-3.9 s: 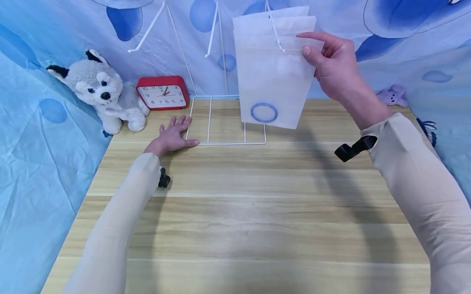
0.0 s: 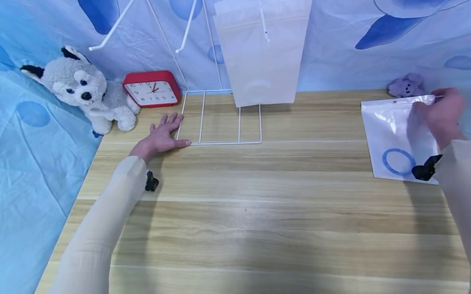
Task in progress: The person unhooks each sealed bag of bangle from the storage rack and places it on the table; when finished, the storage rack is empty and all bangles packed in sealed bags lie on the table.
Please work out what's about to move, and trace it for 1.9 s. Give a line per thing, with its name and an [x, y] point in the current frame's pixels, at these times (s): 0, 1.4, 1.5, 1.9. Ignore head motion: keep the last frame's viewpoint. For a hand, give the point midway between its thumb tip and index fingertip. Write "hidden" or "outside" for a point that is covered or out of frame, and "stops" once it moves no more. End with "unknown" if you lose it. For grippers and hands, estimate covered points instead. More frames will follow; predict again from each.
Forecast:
sealed bag with blue bangle: [399, 139] [389, 141] stops
right hand: [430, 99] [364, 63] [347, 54] unknown

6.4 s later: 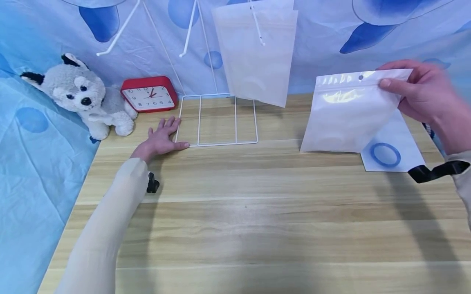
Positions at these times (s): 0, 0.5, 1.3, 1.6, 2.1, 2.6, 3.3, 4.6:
sealed bag with white bangle: [349, 113] [335, 107] [324, 117] [323, 120] [320, 123] [320, 125] stops
right hand: [375, 74] [355, 66] [331, 83] [329, 84] [326, 89] [322, 92] [311, 85] unknown

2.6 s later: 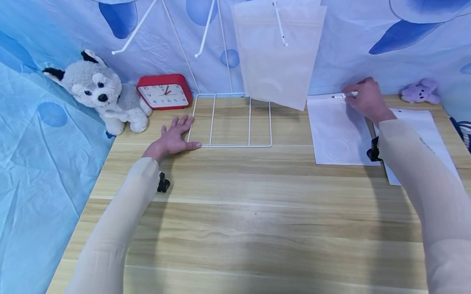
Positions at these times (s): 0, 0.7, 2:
right hand: [345, 94] [334, 87] unknown

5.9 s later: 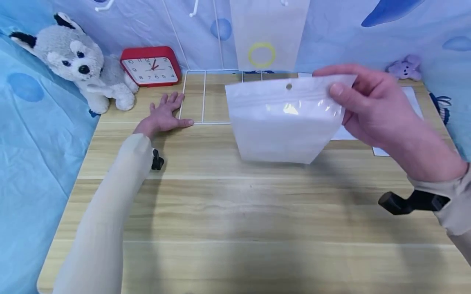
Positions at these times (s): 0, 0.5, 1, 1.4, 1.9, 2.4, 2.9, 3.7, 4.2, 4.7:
sealed bag with pale gray bangle: [283, 119] [287, 157] [284, 158] [282, 161] [281, 167] stops
right hand: [321, 79] [314, 113] [300, 109] [294, 116] [290, 122] [287, 125] [285, 127] [284, 125] [305, 56] unknown

